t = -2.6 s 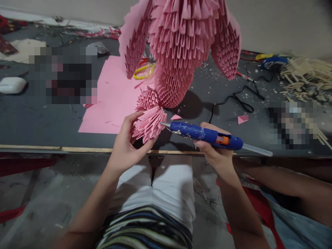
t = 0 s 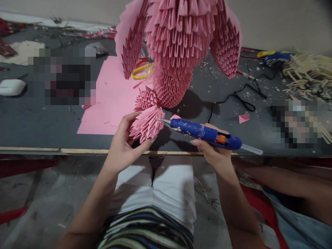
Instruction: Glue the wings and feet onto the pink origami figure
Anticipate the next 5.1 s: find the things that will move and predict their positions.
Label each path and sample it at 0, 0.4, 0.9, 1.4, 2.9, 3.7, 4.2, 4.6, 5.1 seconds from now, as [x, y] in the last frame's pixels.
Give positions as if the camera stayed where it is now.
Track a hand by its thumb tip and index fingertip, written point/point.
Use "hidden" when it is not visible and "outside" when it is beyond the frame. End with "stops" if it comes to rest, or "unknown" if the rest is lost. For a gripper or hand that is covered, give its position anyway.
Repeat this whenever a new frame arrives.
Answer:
right hand: [187, 139]/[197, 143] [185, 135]/[193, 137] [190, 135]/[195, 136] [185, 144]/[197, 146] [187, 144]/[200, 149] [189, 133]/[199, 139] [183, 150]/[196, 145] [200, 150]/[199, 147] [194, 142]/[202, 147]

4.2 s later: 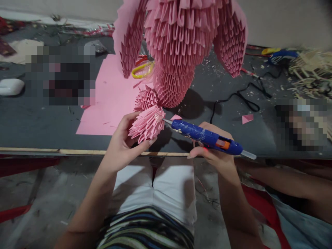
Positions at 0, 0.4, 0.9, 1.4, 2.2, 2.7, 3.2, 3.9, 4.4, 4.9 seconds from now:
blue hot glue gun: [206, 137] [211, 140] [210, 138] [211, 138] [210, 133] [210, 136] [212, 135] [210, 137] [207, 134] [225, 117]
left hand: [156, 141]/[145, 115] [155, 141]/[144, 114] [154, 140]/[144, 114] [155, 140]/[145, 114] [155, 141]/[144, 116] [156, 141]/[144, 115] [155, 142]/[144, 115] [155, 142]/[144, 115] [148, 139]/[143, 119] [152, 145]/[142, 118]
right hand: [183, 152]/[197, 146] [202, 153]/[201, 149] [196, 144]/[203, 149] [192, 144]/[205, 149] [191, 137]/[197, 138] [192, 141]/[200, 146] [190, 139]/[205, 147] [193, 140]/[196, 143] [196, 138]/[205, 132] [218, 130]/[225, 110]

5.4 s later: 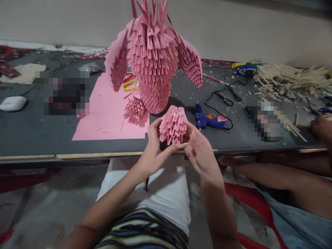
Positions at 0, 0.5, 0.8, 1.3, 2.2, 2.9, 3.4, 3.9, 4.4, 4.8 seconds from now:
pink origami foot: [174, 125] [184, 111] [183, 108] [180, 107] [177, 107] [175, 107] [175, 106] [173, 107] stops
left hand: [182, 144]/[165, 118] [167, 138]/[158, 111] [140, 126]/[123, 102] [140, 124]/[129, 102] [137, 123]/[128, 102] [137, 122]/[129, 102] [139, 123]/[129, 101] [139, 122]/[129, 101] [139, 120]/[128, 101] [141, 119]/[129, 99]
right hand: [185, 134]/[176, 119] [190, 113]/[191, 107] [187, 106]/[188, 102] [181, 104]/[184, 101] [176, 104]/[179, 100] [173, 104]/[175, 103] [169, 111]/[175, 101] [169, 114]/[174, 101] [167, 113]/[173, 102] [166, 113]/[173, 101]

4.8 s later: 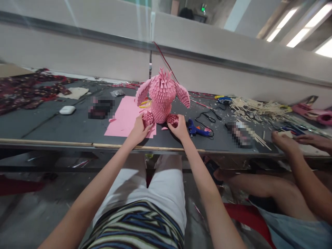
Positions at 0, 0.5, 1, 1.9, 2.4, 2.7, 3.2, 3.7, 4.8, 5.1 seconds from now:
left hand: [151, 125]/[145, 112] [149, 126]/[145, 112] [150, 126]/[145, 112] [150, 125]/[145, 113] [153, 126]/[144, 112] [153, 126]/[143, 111] [145, 119]/[139, 111] [123, 91]/[120, 87] [123, 87]/[120, 82] [112, 85]/[110, 84]
right hand: [168, 123]/[173, 115] [168, 123]/[173, 115] [167, 123]/[173, 116] [170, 120]/[174, 116] [171, 120]/[175, 115] [173, 120]/[174, 115] [174, 120]/[176, 113] [171, 123]/[170, 118] [169, 124]/[167, 122] [168, 124]/[166, 122]

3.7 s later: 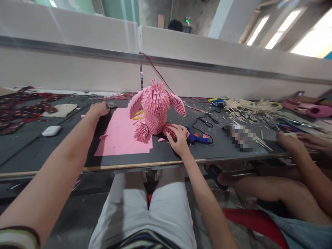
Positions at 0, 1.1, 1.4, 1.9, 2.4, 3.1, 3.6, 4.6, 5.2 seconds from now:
small clear plastic bag of dark pieces: [112, 105] [107, 103] [104, 102] [147, 145] [154, 149] [153, 145] [152, 144] [152, 143] [155, 143]
left hand: [114, 104]/[111, 100] [114, 100]/[111, 95] [102, 99]/[99, 99] [141, 142]/[140, 146] [151, 153]/[152, 157] [152, 154]/[150, 157] [148, 148]/[144, 151] [145, 147]/[145, 143] [144, 147]/[145, 139]
right hand: [167, 134]/[166, 128] [165, 136]/[163, 133] [165, 135]/[162, 134] [152, 139]/[154, 150] [153, 146]/[157, 158] [151, 145]/[156, 155] [149, 147]/[156, 155] [154, 138]/[159, 140] [154, 138]/[154, 140]

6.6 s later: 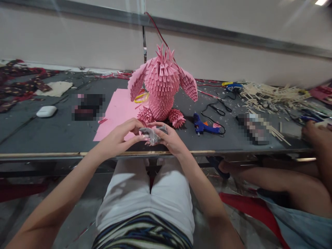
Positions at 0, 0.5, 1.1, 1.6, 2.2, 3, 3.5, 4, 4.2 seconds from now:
small clear plastic bag of dark pieces: [153, 133] [131, 123] [106, 110] [112, 104] [114, 101] [108, 86] [105, 79] stops
small dark craft piece: hidden hidden hidden [92, 100] [84, 110] [81, 102] [110, 114] [138, 125] [147, 126]
left hand: [145, 135]/[145, 134] [124, 119]/[128, 116] [89, 92]/[89, 105] [103, 100]/[102, 101] [101, 109]/[93, 112] [76, 89]/[90, 98] [123, 130]/[132, 120] [138, 130]/[142, 111] [148, 133]/[152, 122]
right hand: [152, 131]/[151, 125] [121, 116]/[126, 116] [95, 111]/[101, 109] [101, 101]/[108, 99] [109, 98]/[116, 95] [88, 91]/[94, 84] [122, 114]/[117, 127] [139, 118]/[136, 128] [150, 119]/[142, 131]

